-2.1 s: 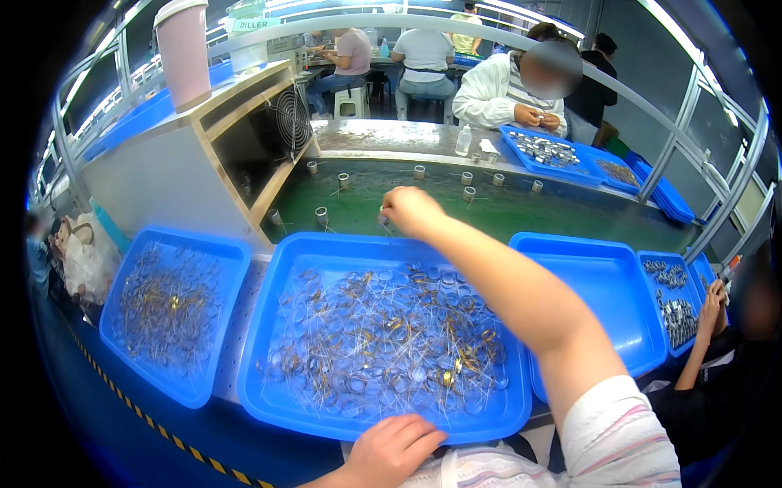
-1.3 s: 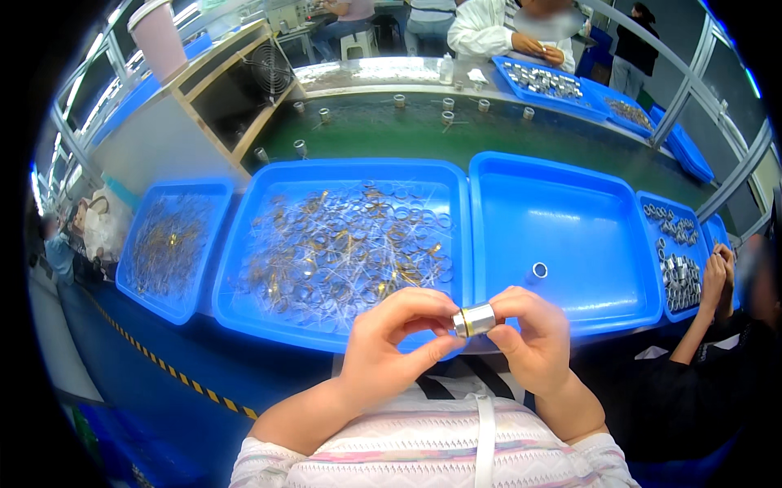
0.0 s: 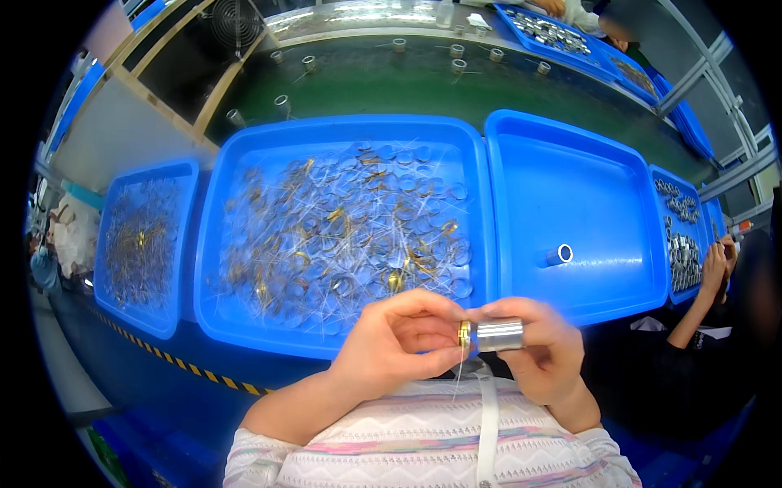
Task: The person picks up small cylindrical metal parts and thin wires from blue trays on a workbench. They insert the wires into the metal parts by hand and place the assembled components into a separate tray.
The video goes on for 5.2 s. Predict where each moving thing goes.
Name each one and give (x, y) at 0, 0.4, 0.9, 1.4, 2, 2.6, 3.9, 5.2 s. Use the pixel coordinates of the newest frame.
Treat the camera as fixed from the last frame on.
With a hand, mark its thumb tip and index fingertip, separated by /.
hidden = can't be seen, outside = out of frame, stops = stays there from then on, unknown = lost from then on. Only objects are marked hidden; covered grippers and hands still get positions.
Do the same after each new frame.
silver metal cylinder: (500, 335) (551, 307) stops
silver metal cylinder: (282, 106) (282, 106) (297, 103) (368, 221) (542, 308) (538, 310) hidden (526, 257)
silver metal cylinder: (309, 63) (309, 63) (309, 63) (309, 63) (309, 63) (309, 63) (339, 61) (534, 304)
gold-banded coil ring with wires: (466, 334) (308, 272) hidden hidden hidden hidden hidden hidden
left hand: (461, 356)/(461, 312) (313, 282)/(306, 257) (317, 305)/(312, 288) (339, 277)/(341, 239) (511, 332)/(517, 288) (526, 333)/(526, 290) (377, 360)/(382, 346) (505, 325)/(511, 288)
right hand: (496, 345)/(510, 338) (543, 244)/(548, 231) (300, 108)/(303, 96) (390, 216)/(384, 211) (540, 321)/(547, 304) (535, 326)/(550, 308) (350, 65)/(348, 59) (533, 318)/(538, 303)

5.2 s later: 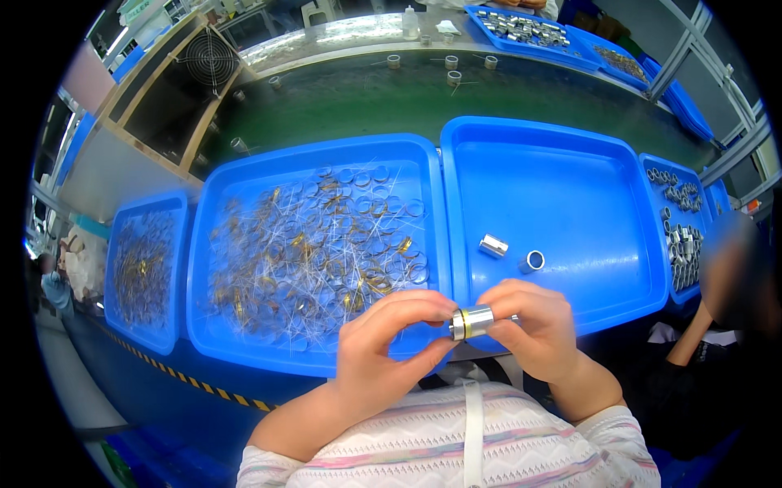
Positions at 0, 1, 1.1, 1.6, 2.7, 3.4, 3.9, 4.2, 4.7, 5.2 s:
silver metal cylinder: (473, 322) (473, 334) (473, 334) (477, 338) (493, 254) stops
silver metal cylinder: (238, 144) (238, 144) (238, 144) (238, 144) (238, 144) (250, 143) (406, 307) (496, 323) (516, 314) (521, 320)
gold-banded coil ring with wires: hidden hidden hidden hidden hidden hidden (401, 308) (480, 324) (500, 316) (506, 324)
left hand: (447, 344)/(443, 307) (459, 353)/(455, 311) (460, 355)/(456, 312) (459, 360)/(454, 318) (299, 264)/(288, 229) (325, 356)/(326, 346) (392, 325)/(391, 284) (463, 341)/(466, 312) (494, 336)/(493, 293) (500, 349)/(499, 304)
right hand: (478, 336)/(483, 320) (470, 349)/(480, 333) (470, 350)/(480, 335) (471, 342)/(480, 334) (498, 231)/(502, 216) (252, 141)/(253, 136) (432, 322)/(429, 302) (497, 338)/(502, 321) (509, 334)/(523, 317) (511, 338)/(524, 321)

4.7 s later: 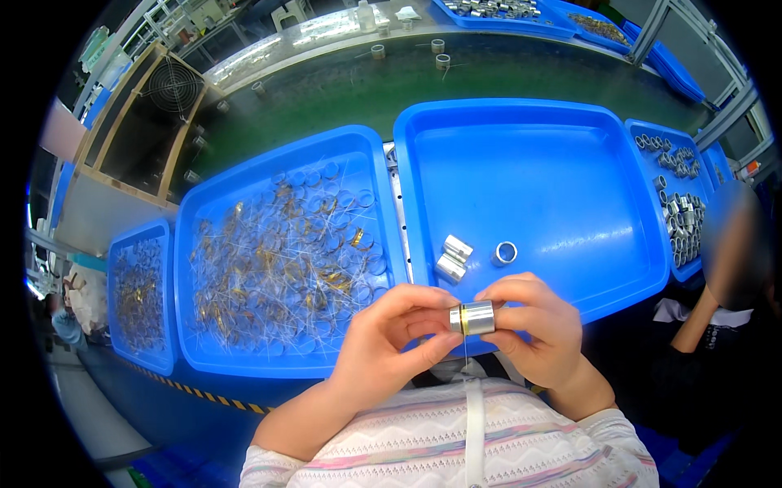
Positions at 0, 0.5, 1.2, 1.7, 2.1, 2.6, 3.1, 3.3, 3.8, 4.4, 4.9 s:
silver metal cylinder: (475, 318) (482, 324) (471, 337) (476, 343) (478, 366) (492, 379) (510, 360) (520, 356) (520, 355) (508, 370) (498, 383)
gold-banded coil ring with wires: (461, 320) (469, 328) (459, 337) (464, 342) (465, 364) (474, 377) (492, 355) (502, 349) hidden hidden hidden
left hand: (455, 342)/(450, 296) (463, 356)/(459, 307) (459, 360)/(456, 320) (464, 364)/(460, 322) (461, 384)/(466, 346) (476, 401)/(466, 358) (476, 349)/(473, 318) (481, 347)/(486, 328) (483, 346)/(482, 330) (498, 354)/(494, 340) (460, 361)/(463, 344)
right hand: (476, 338)/(487, 320) (478, 342)/(488, 324) (470, 351)/(482, 337) (472, 356)/(486, 341) (471, 377)/(489, 365) (494, 384)/(498, 371) (528, 360)/(539, 351) (531, 354)/(545, 344) (538, 355)/(547, 347) (559, 376)/(559, 367) (519, 389)/(525, 372)

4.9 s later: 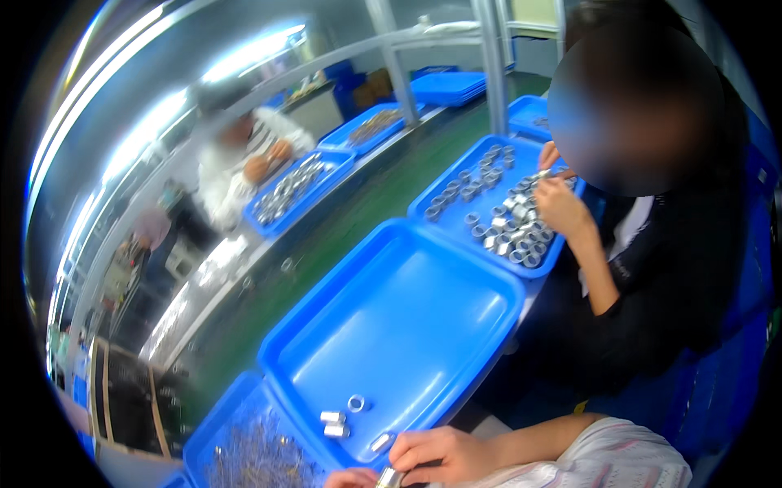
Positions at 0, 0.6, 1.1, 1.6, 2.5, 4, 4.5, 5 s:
silver metal cylinder: (390, 479) (392, 474) (378, 484) outside (361, 483) (361, 477) stops
gold-banded coil ring with wires: hidden (395, 483) outside outside outside stops
left hand: (371, 476)/(362, 466) outside/(376, 481) outside outside outside stops
right hand: (411, 476)/(400, 466) (403, 475)/(389, 470) outside/(379, 484) outside outside/(362, 483) outside/(365, 477) (370, 483)/(361, 474) (370, 482)/(366, 475)

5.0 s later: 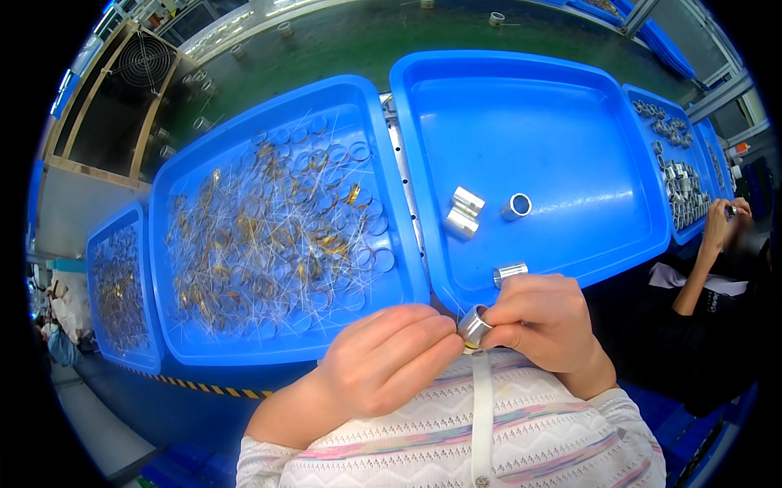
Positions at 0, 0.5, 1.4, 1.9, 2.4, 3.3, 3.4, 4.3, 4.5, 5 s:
silver metal cylinder: (475, 325) (491, 313) (487, 345) (485, 353) (485, 351) (518, 238) (522, 216) (500, 211) stops
gold-banded coil ring with wires: (469, 343) (474, 315) (469, 344) (467, 352) (465, 347) (383, 315) (299, 303) hidden hidden hidden
left hand: (442, 355)/(450, 334) (459, 344)/(454, 317) (463, 370)/(466, 326) (460, 376)/(464, 333) (463, 373)/(468, 326) (382, 350)/(371, 290) (299, 335)/(283, 284) (156, 284)/(157, 278) (349, 360)/(341, 341) (365, 363)/(372, 343)
right hand: (479, 337)/(482, 324) (486, 332)/(493, 310) (485, 358)/(491, 342) (481, 365)/(493, 353) (480, 360)/(488, 346) (522, 253)/(530, 231) (536, 236)/(537, 223) (418, 120)/(407, 114) (250, 120)/(245, 112) (230, 112)/(233, 101)

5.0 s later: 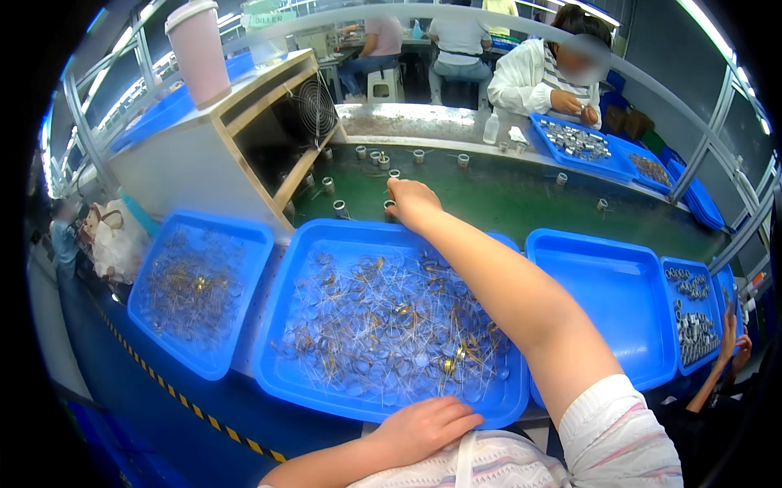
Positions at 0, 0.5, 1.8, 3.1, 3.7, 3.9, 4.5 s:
silver metal cylinder: (390, 210) (441, 253) (572, 392) (566, 412) (567, 421) (564, 424) (569, 402)
left hand: (464, 433)/(480, 418) (442, 377)/(444, 351) (547, 401)/(544, 386) (545, 436)/(548, 405) (546, 436)/(543, 421) (544, 440)/(541, 426) (542, 425)/(548, 410)
right hand: (389, 207)/(394, 199) (454, 256)/(450, 253) (561, 408)/(567, 396) (552, 428)/(563, 416) (565, 441)/(562, 425) (566, 442)/(561, 428) (564, 421)/(565, 412)

